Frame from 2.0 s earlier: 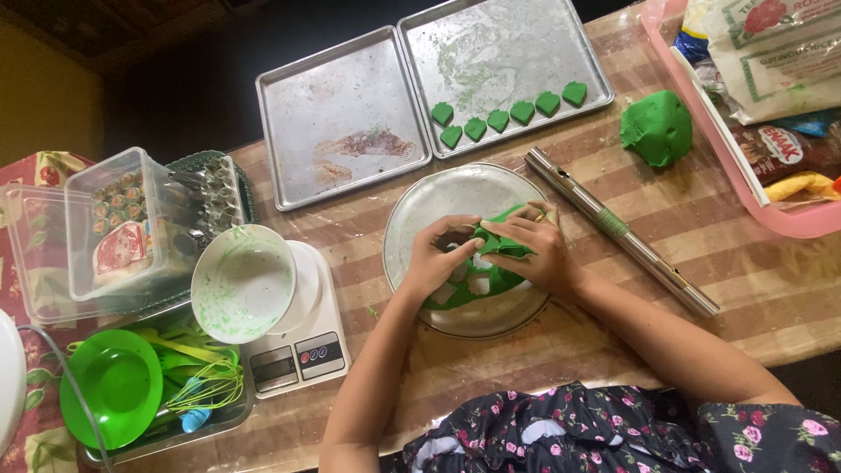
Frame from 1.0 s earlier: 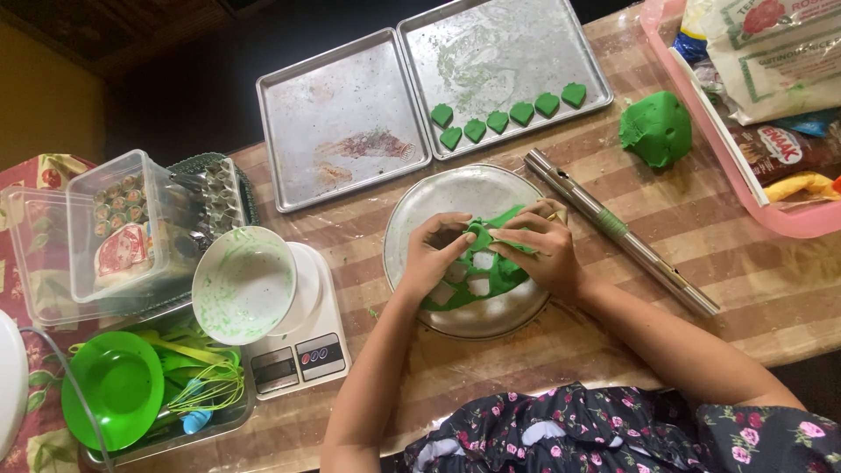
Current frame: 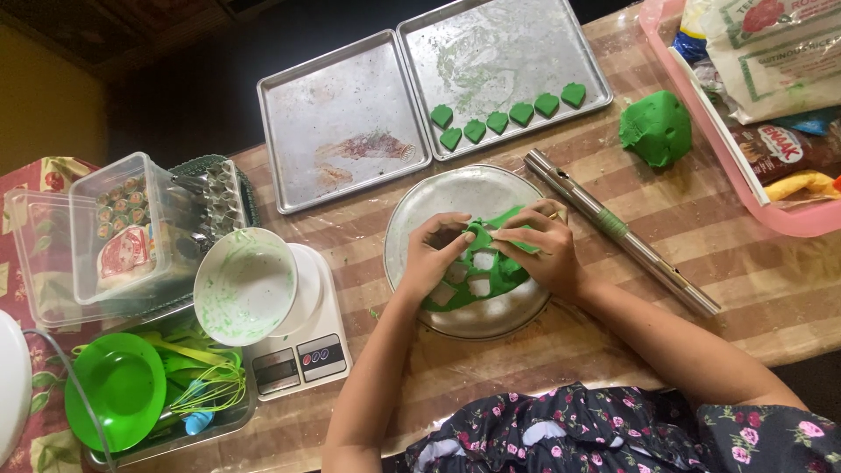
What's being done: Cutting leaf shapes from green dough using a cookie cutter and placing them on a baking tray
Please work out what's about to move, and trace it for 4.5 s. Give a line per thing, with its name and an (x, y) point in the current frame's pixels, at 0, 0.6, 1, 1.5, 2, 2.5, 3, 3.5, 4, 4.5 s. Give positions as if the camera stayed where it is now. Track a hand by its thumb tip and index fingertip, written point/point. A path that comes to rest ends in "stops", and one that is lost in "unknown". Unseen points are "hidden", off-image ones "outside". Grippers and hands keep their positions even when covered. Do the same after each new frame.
left hand: (473, 235)/(466, 215) (483, 246)/(479, 224) (486, 248)/(481, 224) (486, 248)/(486, 236) stops
right hand: (492, 238)/(494, 239) (485, 251)/(491, 240) (489, 250)/(496, 243) (491, 244)/(500, 239) (489, 245)/(500, 242) (487, 247)/(499, 244) (485, 251)/(500, 244) (490, 246)/(499, 245) (487, 252)/(497, 247) (483, 254)/(496, 246)

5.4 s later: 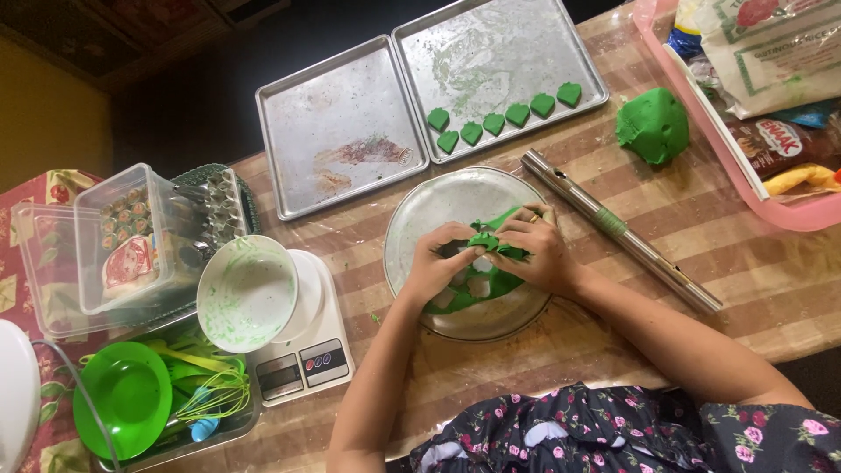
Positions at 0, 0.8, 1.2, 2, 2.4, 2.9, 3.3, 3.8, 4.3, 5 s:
green dough leaf cutout: (485, 240) (484, 238) (484, 241) (483, 242) (485, 241) (486, 243) (484, 240) (486, 239) (487, 238) (506, 206)
right hand: (484, 251)/(497, 249) (483, 252)/(493, 250) (483, 252)/(493, 248) (485, 251)/(491, 243) (487, 250)/(492, 244) (486, 252)/(493, 242) (493, 243)/(494, 241) (490, 243)/(494, 238) (487, 246)/(489, 238) (506, 206)/(515, 196)

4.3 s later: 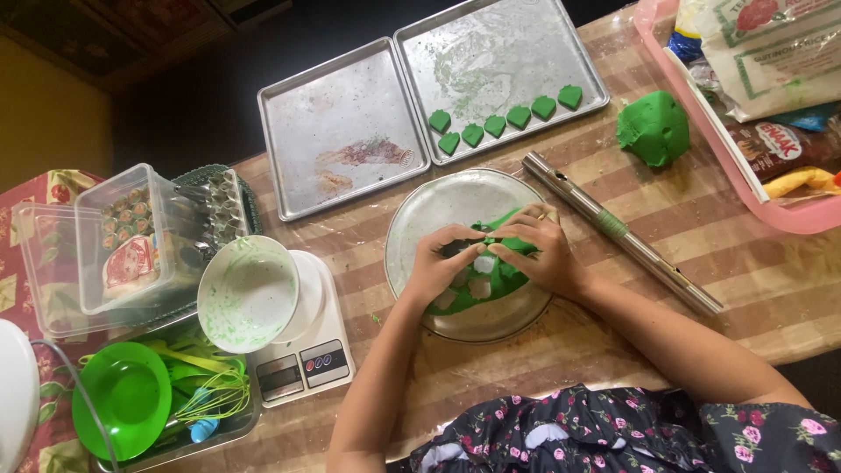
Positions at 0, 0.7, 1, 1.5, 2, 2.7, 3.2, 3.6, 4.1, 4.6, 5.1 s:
green leaf-shaped cookie cutter: hidden (508, 264) (508, 264) (508, 264) (508, 264) (508, 264) (508, 264) (508, 264) (523, 260) (533, 241) (524, 246)
green dough leaf cutout: (489, 239) (507, 207) (487, 115) (464, 108) (464, 109) (461, 110) (462, 110) stops
left hand: (485, 246)/(484, 233) (483, 241)/(479, 222) (477, 237)/(475, 220) (472, 235)/(473, 221) (474, 232)/(477, 221) (473, 230)/(476, 218) (470, 228)/(475, 217) (468, 222)/(474, 215) (467, 215)/(478, 210) (467, 219)/(478, 215) (469, 221)/(479, 217)
right hand: (489, 246)/(491, 239) (508, 207)/(516, 197) (489, 115)/(494, 101) (466, 107)/(469, 88) (460, 118)/(466, 88) (454, 116)/(463, 88) (455, 117)/(464, 89) (475, 202)/(468, 174) (510, 273)/(506, 248) (523, 255)/(524, 227) (530, 255)/(527, 230)

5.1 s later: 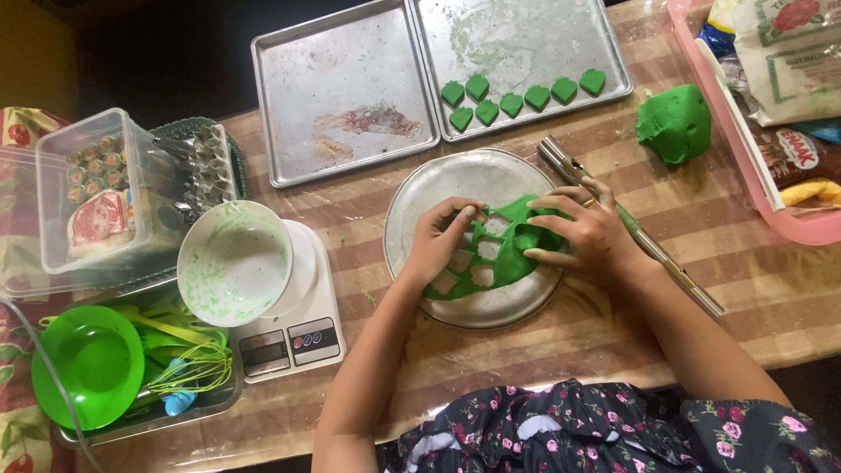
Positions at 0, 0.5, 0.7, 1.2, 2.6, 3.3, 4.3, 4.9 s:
left hand: (472, 208)/(483, 205) (482, 216)/(489, 209) (493, 228)/(496, 215) (504, 246)/(508, 229) (503, 242)/(509, 229) (506, 246)/(512, 227) (510, 249)/(510, 232) (556, 289)/(538, 233)
right hand: (531, 248)/(530, 222) (530, 242)/(534, 216) (528, 243)/(532, 221) (530, 243)/(533, 223) (524, 247)/(523, 227) (534, 240)/(531, 229) (534, 241)/(533, 229) (553, 219)/(550, 213)

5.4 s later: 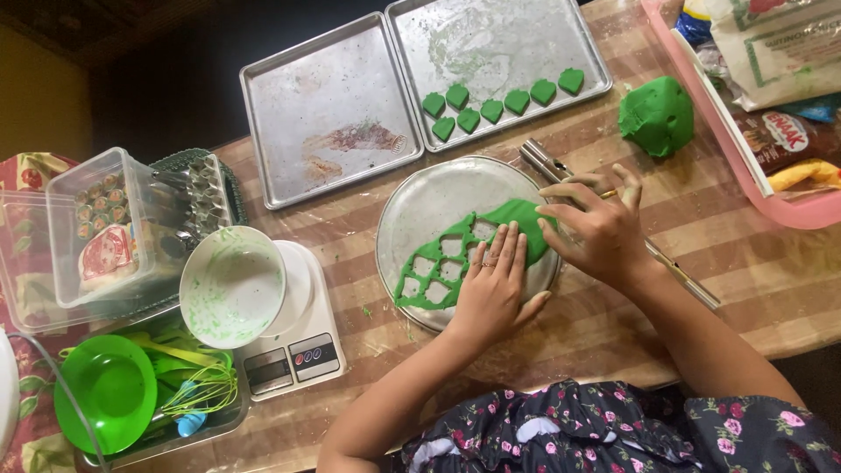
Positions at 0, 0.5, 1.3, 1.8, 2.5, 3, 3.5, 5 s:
left hand: (551, 295)/(524, 236) (556, 297)/(525, 236) (550, 301)/(528, 266) (546, 298)/(533, 268) (510, 257)/(505, 233) (503, 257)/(502, 235) (499, 259)/(486, 225) (488, 241)/(477, 217)
right hand: (544, 216)/(540, 215) (541, 217)/(540, 217) (534, 244)/(533, 241) (538, 249)/(530, 239) (521, 246)/(519, 236) (518, 249)/(516, 234) (514, 250)/(515, 232) (499, 249)/(498, 218)

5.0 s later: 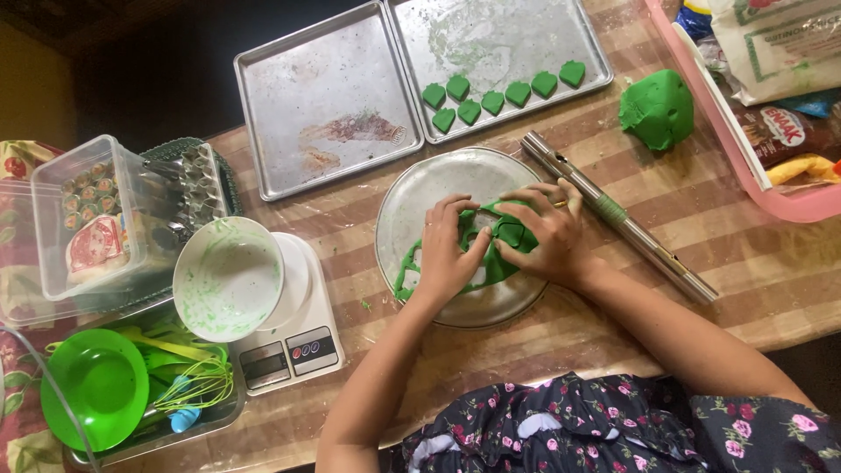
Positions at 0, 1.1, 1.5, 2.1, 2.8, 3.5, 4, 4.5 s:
right hand: (498, 240)/(498, 209) (500, 243)/(508, 186) (500, 243)/(507, 192) (500, 245)/(500, 226) stops

